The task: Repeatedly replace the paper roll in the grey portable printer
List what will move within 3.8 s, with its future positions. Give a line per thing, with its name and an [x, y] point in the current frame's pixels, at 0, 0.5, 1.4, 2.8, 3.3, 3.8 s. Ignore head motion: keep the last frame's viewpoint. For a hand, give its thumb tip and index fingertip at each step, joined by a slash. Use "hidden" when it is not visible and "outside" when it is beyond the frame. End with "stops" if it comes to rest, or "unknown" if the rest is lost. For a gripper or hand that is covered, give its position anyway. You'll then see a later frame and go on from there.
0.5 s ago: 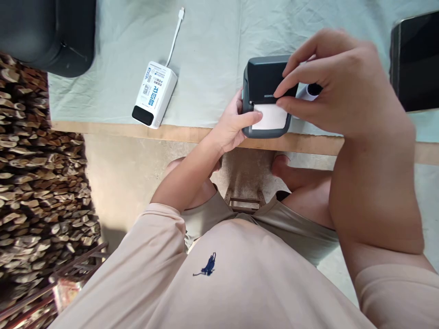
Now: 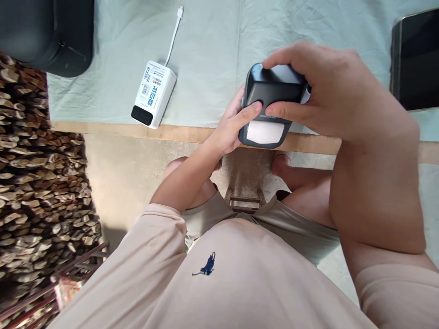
white paper roll with narrow core: hidden hidden [273, 95] hidden [371, 36] [342, 61]
left hand: [260, 98]/[266, 82] [244, 90]/[268, 71] [249, 91]/[266, 83] [247, 87]/[265, 83] [247, 87]/[267, 88] [249, 88]/[267, 83]
right hand: [279, 110]/[260, 73] [278, 98]/[267, 76] outside/[327, 37] unknown

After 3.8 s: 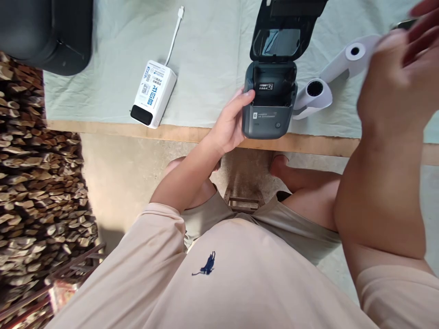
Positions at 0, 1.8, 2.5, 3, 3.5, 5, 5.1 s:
white paper roll with wide core: [311, 95] [404, 30] [284, 88] [267, 96] [277, 102] hidden hidden
left hand: [249, 88]/[267, 83] [256, 89]/[264, 86] [263, 91]/[266, 89] [256, 85]/[261, 89] [268, 116]/[264, 86] [254, 89]/[272, 85] [248, 90]/[268, 78]
right hand: [349, 53]/[352, 30] outside [277, 97]/[280, 93] [267, 105]/[261, 112] [256, 86]/[261, 56] [270, 104]/[283, 62] [273, 101]/[284, 59]

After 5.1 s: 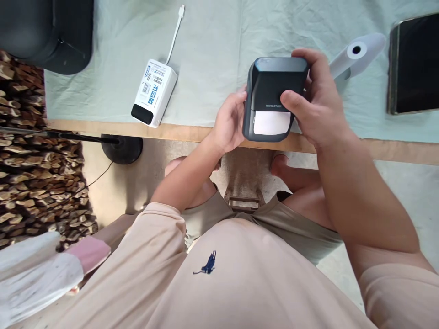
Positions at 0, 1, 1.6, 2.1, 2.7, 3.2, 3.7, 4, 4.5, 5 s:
white paper roll with narrow core: [351, 58] [351, 58] [351, 58] [351, 58] [351, 58] [351, 58] [384, 37] [359, 47] [292, 73] [273, 83]
white paper roll with wide core: hidden [279, 90] [287, 91] [375, 65] [315, 97] [317, 94] stops
left hand: [250, 89]/[270, 77] [262, 93]/[267, 88] [267, 98]/[270, 92] [254, 90]/[262, 88] [250, 91]/[262, 76] [252, 89]/[262, 85] [249, 92]/[261, 80] [251, 92]/[266, 79] [257, 97]/[263, 89] [259, 96]/[263, 91]
right hand: [274, 101]/[286, 58] [291, 60]/[291, 79] [279, 106]/[280, 80] [340, 74]/[349, 64] [296, 106]/[302, 95] [343, 68]/[377, 37] [337, 59]/[396, 23] unknown

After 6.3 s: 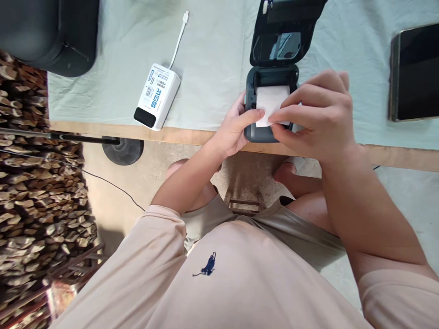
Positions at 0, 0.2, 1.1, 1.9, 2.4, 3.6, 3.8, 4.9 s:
grey portable printer: [271, 104] [271, 104] [276, 104] [280, 109] [277, 109] [278, 108] [278, 108] [277, 114]
white paper roll with narrow core: [272, 99] [273, 99] [277, 103] hidden hidden hidden hidden [284, 109]
left hand: [262, 104]/[262, 95] [264, 107]/[258, 86] [267, 129]/[263, 89] [270, 110]/[268, 89] [261, 105]/[268, 90] [256, 96]/[270, 86] [254, 90]/[268, 95] [276, 110]/[275, 96]
right hand: [272, 114]/[269, 125] [277, 119]/[275, 126] [310, 76]/[296, 63] [283, 118]/[279, 78] [276, 116]/[275, 87] [282, 123]/[283, 77] [284, 119]/[284, 82] [291, 116]/[283, 98]

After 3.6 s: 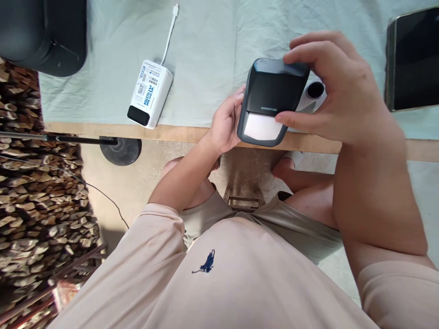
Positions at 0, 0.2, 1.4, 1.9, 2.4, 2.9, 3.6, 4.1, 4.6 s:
white paper roll with narrow core: hidden hidden [277, 103] [281, 94] [319, 80] [353, 67] [362, 65] stops
white paper roll with wide core: [312, 94] [312, 94] [312, 94] [312, 94] [312, 94] [312, 94] [312, 94] [321, 86] [386, 59]
left hand: [248, 90]/[262, 80] [245, 83]/[260, 89] [267, 103]/[268, 89] [256, 102]/[262, 91] [244, 95]/[257, 85] [245, 97]/[257, 90] [251, 94]/[260, 88] [248, 96]/[259, 81] [248, 94]/[258, 77]
right hand: [274, 116]/[272, 69] [276, 113]/[273, 73] [285, 110]/[276, 91] [290, 102]/[281, 75] unknown

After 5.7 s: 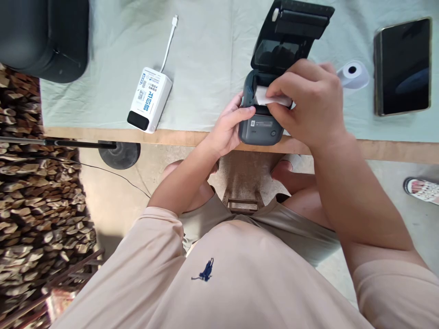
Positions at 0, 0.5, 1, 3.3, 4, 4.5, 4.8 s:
white paper roll with wide core: [270, 95] [261, 99] [268, 103] hidden hidden [268, 99] [268, 98]
left hand: [254, 104]/[257, 97] [254, 98]/[253, 96] [260, 118]/[255, 99] [239, 96]/[256, 81] [239, 99]/[254, 84] [244, 103]/[263, 87] [245, 99]/[261, 95]
right hand: [270, 100]/[268, 102] [261, 112]/[256, 119] [284, 81]/[280, 56] [284, 104]/[280, 62] unknown

